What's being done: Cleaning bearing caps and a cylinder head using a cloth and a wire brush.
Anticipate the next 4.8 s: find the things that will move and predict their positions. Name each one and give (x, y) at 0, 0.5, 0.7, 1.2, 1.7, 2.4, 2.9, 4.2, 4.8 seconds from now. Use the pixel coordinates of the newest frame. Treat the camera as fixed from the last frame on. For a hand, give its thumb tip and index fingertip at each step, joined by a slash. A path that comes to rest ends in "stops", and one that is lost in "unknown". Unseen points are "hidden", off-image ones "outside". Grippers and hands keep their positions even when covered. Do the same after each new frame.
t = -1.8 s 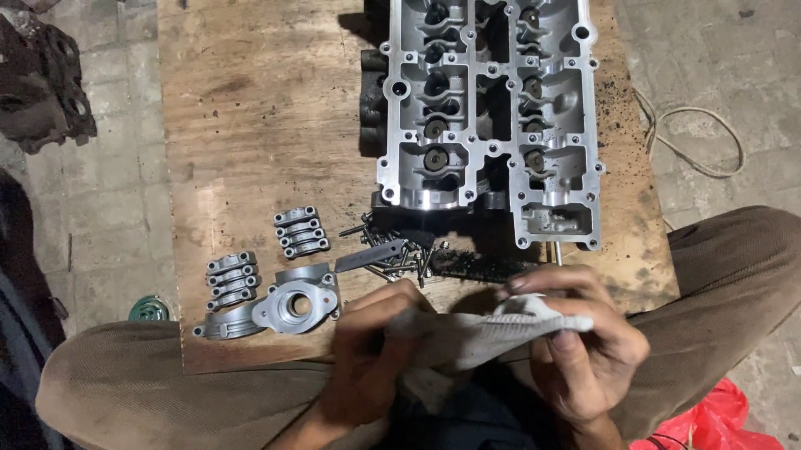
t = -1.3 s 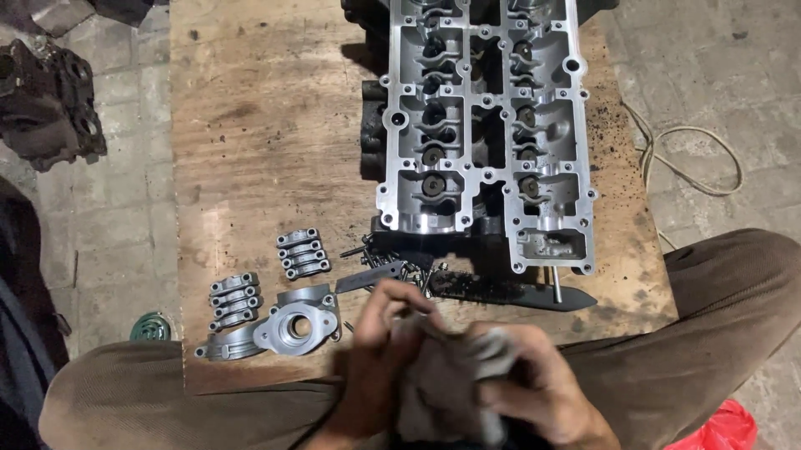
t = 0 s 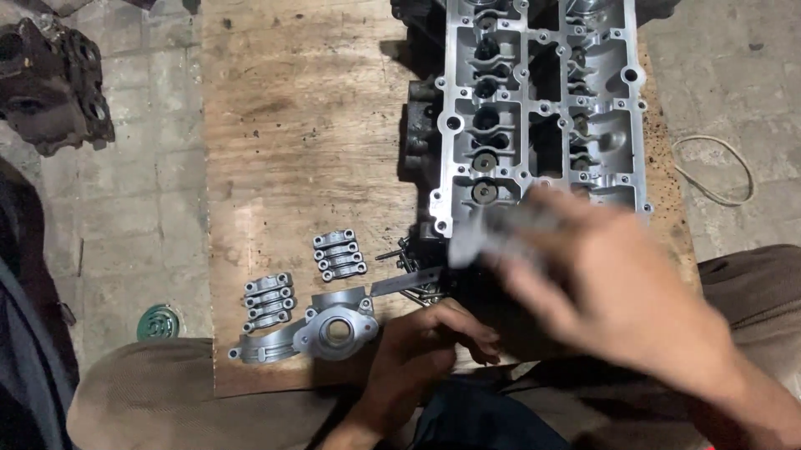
grey cloth rag: (501, 240) (472, 193) (488, 183) (669, 257) (608, 194) (481, 196) (619, 182) (498, 296) (501, 284)
black wire brush: (534, 288) (534, 288) (534, 288) (534, 288) (534, 288) (534, 288) (534, 288) (534, 288) (446, 326)
left hand: (455, 356)/(483, 338) (455, 367)/(473, 367) (451, 371)/(466, 377) (453, 374)/(465, 370) (454, 360)/(466, 355) (446, 359)/(465, 361) (451, 370)/(468, 367) (476, 371)/(464, 329) (478, 359)/(453, 277)
right hand: (505, 263)/(492, 226) (474, 236)/(476, 210) (492, 235)/(494, 206) (693, 274)/(678, 283) (631, 214)/(644, 160) (462, 273)/(469, 226) (594, 240)/(584, 201) (478, 384)/(474, 364) (543, 290)/(507, 267)

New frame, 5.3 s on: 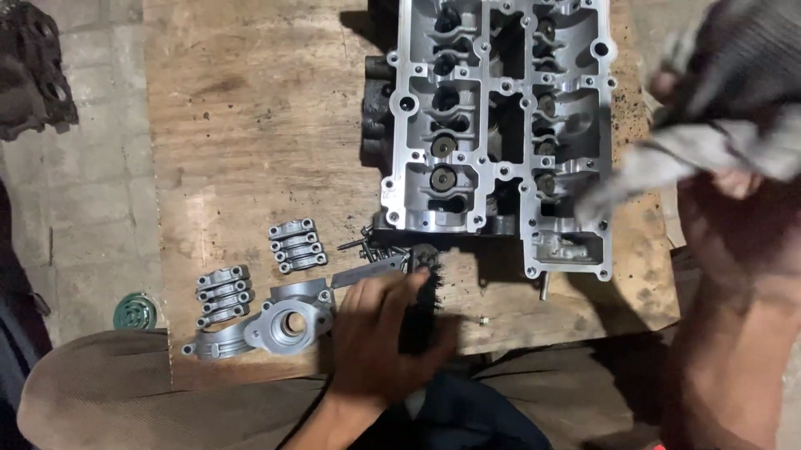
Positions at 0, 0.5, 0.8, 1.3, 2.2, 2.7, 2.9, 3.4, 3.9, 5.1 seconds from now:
grey cloth rag: (720, 119) outside (439, 59) (452, 55) outside (531, 58) outside (557, 197) (597, 117) (535, 152)
black wire brush: (421, 312) (437, 307) (435, 309) (434, 310) (441, 309) (443, 309) (440, 312) (436, 311) (438, 300) (339, 216)
left hand: (459, 323)/(425, 268) (465, 324)/(442, 279) (467, 323)/(442, 276) (468, 322)/(444, 280) (468, 320)/(450, 275) (466, 319)/(452, 275) (464, 317)/(447, 276) (470, 322)/(445, 270) (459, 314)/(440, 278) (311, 264)/(314, 199)
right hand: (787, 162)/(756, 126) outside (492, 69)/(441, 75) (478, 78)/(443, 93) outside (577, 4)/(540, 6) outside (564, 183)/(543, 173) (635, 93)/(605, 62) (551, 175)/(537, 130)

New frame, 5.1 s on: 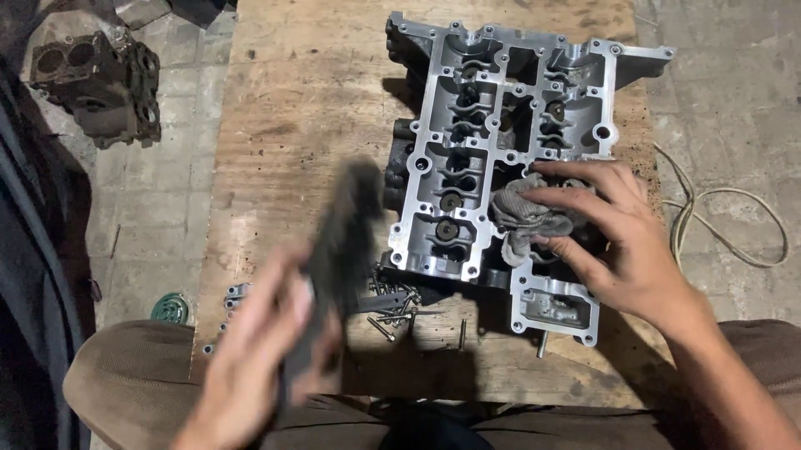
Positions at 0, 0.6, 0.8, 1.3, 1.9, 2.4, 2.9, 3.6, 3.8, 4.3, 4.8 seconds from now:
grey cloth rag: (528, 217) (523, 215) (526, 211) (521, 212) (525, 213) (522, 214) (523, 215) (524, 217) (519, 215) (525, 219) (523, 110)
black wire brush: (335, 262) (405, 40) (409, 69) (400, 35) (421, 52) (409, 35) (424, 55) (432, 61) (415, 27) (422, 67) (410, 40)
left hand: (307, 301)/(321, 242) (396, 62)/(383, 12) (392, 108)/(383, 54) (390, 59)/(377, 7) (397, 86)/(396, 29) (394, 53)/(402, 4) (401, 84)/(410, 25) (405, 90)/(405, 61) (399, 52)/(400, 17) (405, 112)/(401, 56) (408, 82)/(395, 35)
right hand: (542, 241)/(531, 198) (535, 242)/(524, 204) (536, 240)/(519, 200) (537, 237)/(520, 203) (539, 238)/(521, 205) (539, 239)/(520, 205) (538, 242)/(517, 206) (539, 242)/(516, 210) (536, 239)/(517, 207) (535, 242)/(512, 208) (535, 118)/(539, 82)

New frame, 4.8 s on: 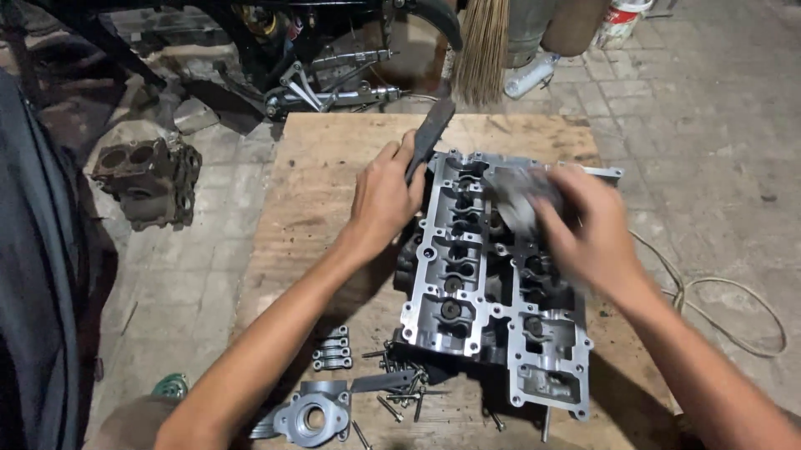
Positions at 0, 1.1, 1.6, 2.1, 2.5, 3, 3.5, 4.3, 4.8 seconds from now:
grey cloth rag: (519, 196) (512, 129) (506, 134) (509, 126) (477, 136) (410, 155) (418, 139) (417, 155) (598, 208)
black wire brush: (427, 138) (398, 120) (429, 122) (432, 142) (307, 181) (270, 204) (274, 207) (292, 205) (324, 225)
left hand: (423, 169)/(415, 133) (391, 153)/(381, 118) (419, 152)/(415, 113) (419, 169)/(416, 132) (311, 211)/(302, 185) (271, 237)/(262, 208) (273, 241)/(264, 207) (286, 236)/(288, 210) (310, 251)/(306, 233)
right hand: (529, 203)/(531, 176) (529, 135)/(527, 132) (523, 141)/(524, 131) (527, 133)/(527, 123) (497, 145)/(480, 116) (411, 154)/(399, 152) (445, 154)/(424, 152) (436, 149)/(431, 147) (677, 146)/(651, 147)

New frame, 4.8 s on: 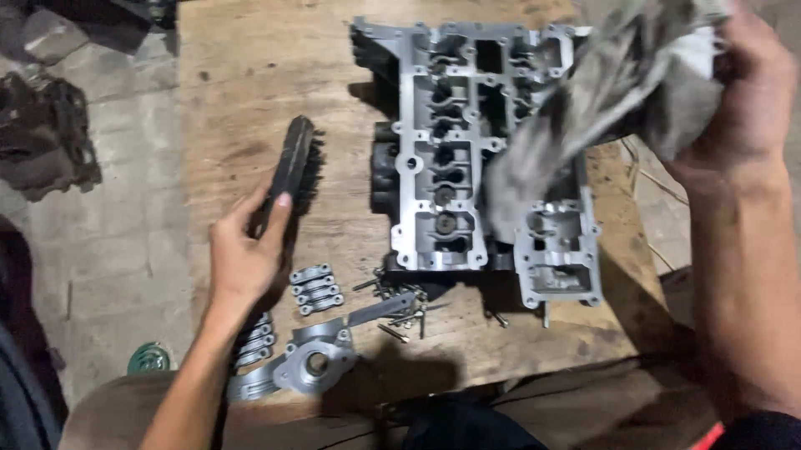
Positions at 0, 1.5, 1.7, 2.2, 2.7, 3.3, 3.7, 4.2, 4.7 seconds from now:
grey cloth rag: (613, 100) (560, 197) (561, 200) (554, 208) (546, 216) (533, 215) (548, 212) (547, 225) (542, 222)
black wire brush: (292, 171) (326, 193) (328, 193) (327, 193) (322, 205) (321, 195) (301, 112) (593, 29) (585, 39)
left hand: (283, 205)/(272, 184) (308, 218)/(296, 197) (308, 222)/(295, 199) (311, 222)/(295, 191) (271, 200)/(268, 212) (302, 235)/(288, 214) (289, 147)/(270, 122) (565, 31)/(559, 13) (556, 39)/(548, 20)
right hand: (714, 4)/(681, 10) (514, 230)/(504, 198) (517, 231)/(509, 203) (521, 266)/(495, 227) (515, 263)/(491, 202) (508, 275)/(483, 208) (514, 272)/(491, 205) (521, 282)/(495, 212) (517, 287)/(489, 214)

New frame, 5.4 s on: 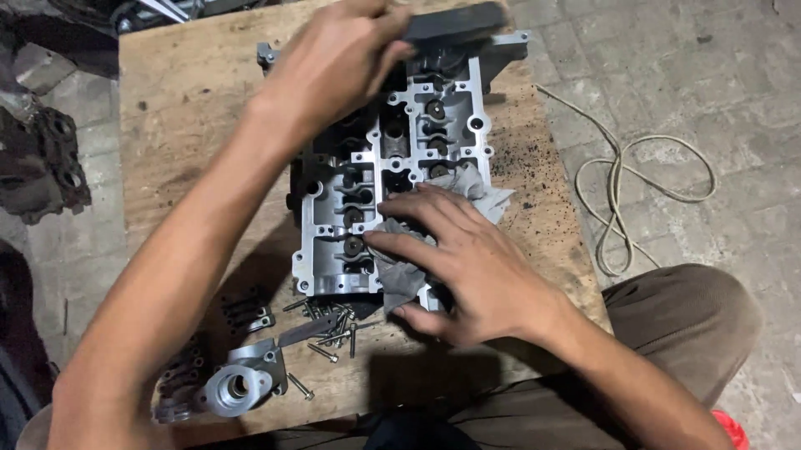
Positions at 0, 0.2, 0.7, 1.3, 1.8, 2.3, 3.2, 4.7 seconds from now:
grey cloth rag: (428, 238) (420, 256) (452, 256) (467, 239) (381, 82) (383, 92) (419, 84) (399, 76)
black wire brush: (444, 27) (350, 25) (489, 80) (492, 46) (483, 40) (485, 50) (632, 71) (657, 69)
left hand: (402, 40)/(396, 31) (325, 58)/(320, 23) (474, 275)/(457, 164) (462, 271)/(472, 225) (403, 23)/(399, 17) (419, 36)/(407, 18) (462, 89)/(462, 71) (355, 63)/(363, 61)
right hand: (409, 310)/(372, 236) (423, 280)/(400, 217) (492, 110)/(507, 65) (509, 61)/(515, 43) (504, 62)/(507, 29) (500, 63)/(510, 64) (642, 95)/(665, 53) (665, 94)/(689, 54)

